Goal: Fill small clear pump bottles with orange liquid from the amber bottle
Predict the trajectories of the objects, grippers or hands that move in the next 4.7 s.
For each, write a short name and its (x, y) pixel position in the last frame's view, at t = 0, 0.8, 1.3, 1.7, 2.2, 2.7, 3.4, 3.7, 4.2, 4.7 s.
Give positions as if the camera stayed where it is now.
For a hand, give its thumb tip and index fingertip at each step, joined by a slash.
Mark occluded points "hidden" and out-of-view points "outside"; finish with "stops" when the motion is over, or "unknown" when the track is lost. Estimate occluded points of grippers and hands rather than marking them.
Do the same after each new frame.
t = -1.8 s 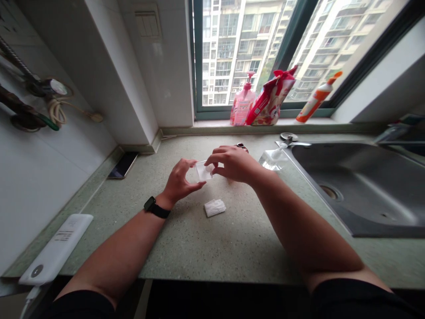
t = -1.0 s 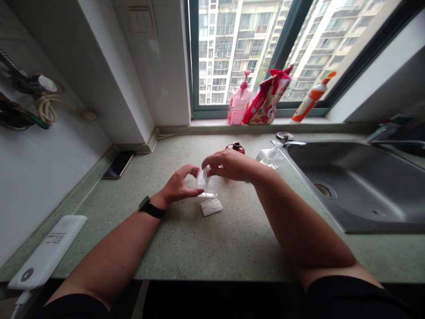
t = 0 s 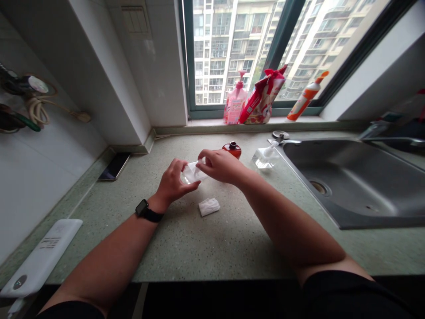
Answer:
small clear square bottle: (191, 175) (195, 180) (198, 186) (198, 186) (199, 187) (199, 188) (200, 186) (200, 185) (209, 175) (280, 166)
white pump head with tube: (199, 166) (198, 169) (198, 173) (198, 172) (198, 172) (194, 175) (197, 174) (201, 172) (211, 163) (283, 155)
left hand: (200, 182)/(189, 170) (201, 186)/(197, 167) (204, 180)/(200, 174) (203, 179)/(202, 173) (205, 180)/(203, 174) (206, 180)/(205, 173) (205, 177)/(203, 172) (205, 176)/(205, 173) (194, 171)/(196, 158) (197, 173)/(198, 170)
right hand: (198, 166)/(199, 163) (201, 169)/(199, 166) (197, 173)/(199, 172) (200, 175)/(195, 172) (199, 177)/(194, 172) (200, 176)/(195, 175) (202, 170)/(196, 164) (203, 184)/(211, 168) (212, 184)/(218, 159) (285, 174)/(284, 154)

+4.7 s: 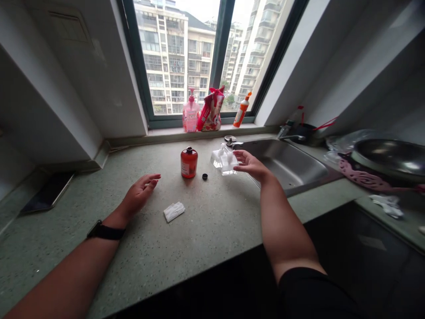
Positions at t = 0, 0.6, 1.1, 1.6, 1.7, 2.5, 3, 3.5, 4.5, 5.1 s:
amber bottle: (189, 163) (189, 163) (189, 163) (177, 169) (172, 173) (157, 175) (166, 181) stops
small black cap: (205, 176) (205, 176) (205, 176) (205, 176) (205, 176) (197, 176) (185, 166) (181, 170) (180, 174) (183, 174)
left hand: (157, 181)/(161, 177) (154, 179)/(159, 177) (156, 179)/(157, 176) (166, 189)/(161, 172) (169, 194)/(163, 171) (163, 190)/(156, 173) (168, 196)/(164, 175) (166, 195)/(163, 175) (163, 193)/(161, 172) (168, 196)/(165, 173)
right hand: (232, 169)/(231, 154) (234, 173)/(230, 158) (206, 151)/(210, 132) (177, 177)/(186, 153) (172, 184)/(180, 156) (199, 178)/(197, 177) (186, 167)/(191, 166) (183, 174)/(180, 167) (190, 168)/(184, 174) (185, 177)/(181, 174)

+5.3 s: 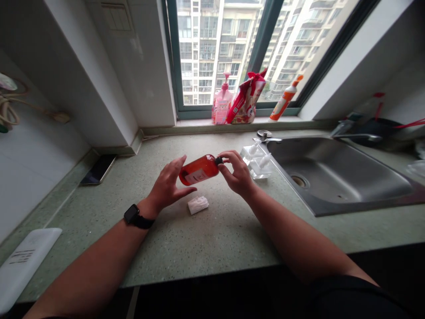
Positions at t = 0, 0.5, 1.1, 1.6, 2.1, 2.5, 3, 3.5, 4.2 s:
amber bottle: (199, 170) (241, 157) (238, 156) (238, 156) (238, 156) (238, 156) (238, 156) (238, 156) (216, 158)
small black cap: (218, 161) (246, 146) (246, 146) (246, 146) (246, 146) (246, 146) (246, 146) (246, 146) (232, 151)
left hand: (196, 189)/(189, 158) (189, 180)/(190, 164) (188, 180)/(189, 165) (190, 180)/(179, 190) (189, 183)/(175, 189) (189, 182)/(175, 189) (191, 187)/(190, 189) (202, 205)/(207, 206) (194, 184)/(194, 168)
right hand: (221, 165)/(219, 160) (243, 147)/(245, 145) (247, 148)/(254, 134) (208, 176)/(204, 173) (206, 180)/(203, 181) (206, 181)/(203, 180) (206, 182)/(202, 182) (223, 164)/(217, 158) (230, 154)/(230, 152)

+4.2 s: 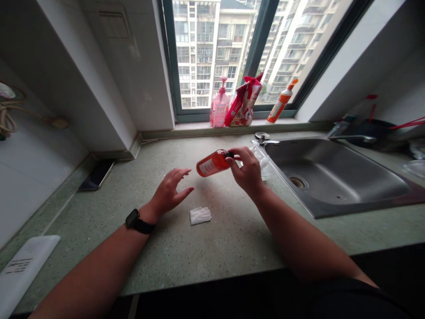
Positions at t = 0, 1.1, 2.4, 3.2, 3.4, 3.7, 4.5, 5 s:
small clear square bottle: (265, 169) (265, 169) (265, 169) (265, 169) (265, 169) (258, 171) (188, 184) (190, 189)
white pump head with tube: (263, 162) (263, 162) (263, 162) (263, 161) (263, 161) (262, 160) (197, 172) (195, 178)
amber bottle: (213, 163) (187, 180) (175, 169) (170, 166) stops
small black cap: (230, 155) (202, 175) (220, 169) (225, 169) stops
left hand: (193, 188)/(193, 172) (189, 187)/(190, 169) (181, 178)/(170, 161) (172, 172)/(158, 155) (168, 173)/(158, 157) (185, 187)/(186, 187) (200, 196)/(189, 174) (197, 195)/(189, 180)
right hand: (227, 158)/(227, 155) (204, 182)/(202, 173) (218, 173)/(220, 168) (230, 162)/(227, 155) (258, 148)/(265, 146) (256, 165)/(266, 168) (193, 175)/(206, 175) (192, 181)/(202, 181)

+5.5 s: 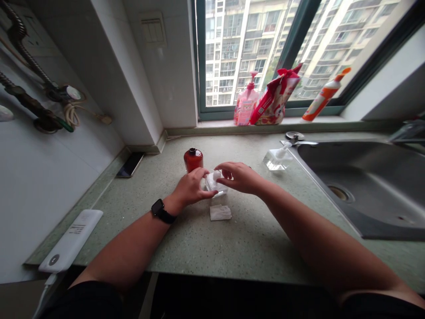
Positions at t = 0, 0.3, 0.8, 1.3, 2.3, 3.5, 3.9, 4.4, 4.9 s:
white pump head with tube: (218, 175) (217, 176) (216, 175) (218, 174) (220, 170) (244, 173) (242, 170) (258, 164) (268, 172)
right hand: (218, 180)/(216, 174) (218, 185)/(217, 175) (218, 182)/(219, 173) (218, 183)/(219, 176) (216, 174)/(213, 168) (242, 178)/(239, 174) (241, 177)/(238, 173) (255, 168)/(252, 166) (267, 179)/(268, 175)

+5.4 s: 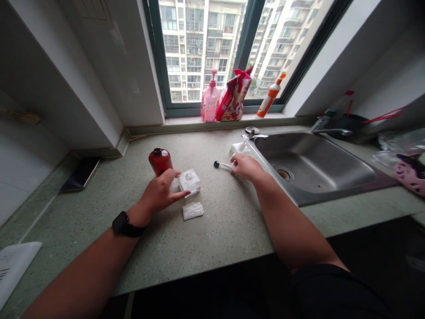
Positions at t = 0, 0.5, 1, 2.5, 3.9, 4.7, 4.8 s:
small clear square bottle: (189, 183) (190, 183) (191, 181) (198, 150) stops
amber bottle: (161, 161) (161, 161) (161, 161) (170, 167) (174, 170) stops
left hand: (188, 191)/(181, 177) (189, 192)/(183, 176) (174, 176)/(161, 163) (175, 177)/(165, 159) (184, 182)/(170, 163) stops
right hand: (232, 173)/(231, 165) (202, 183)/(199, 164) (196, 192)/(193, 176) (201, 161)/(200, 141) (204, 162)/(197, 142) stops

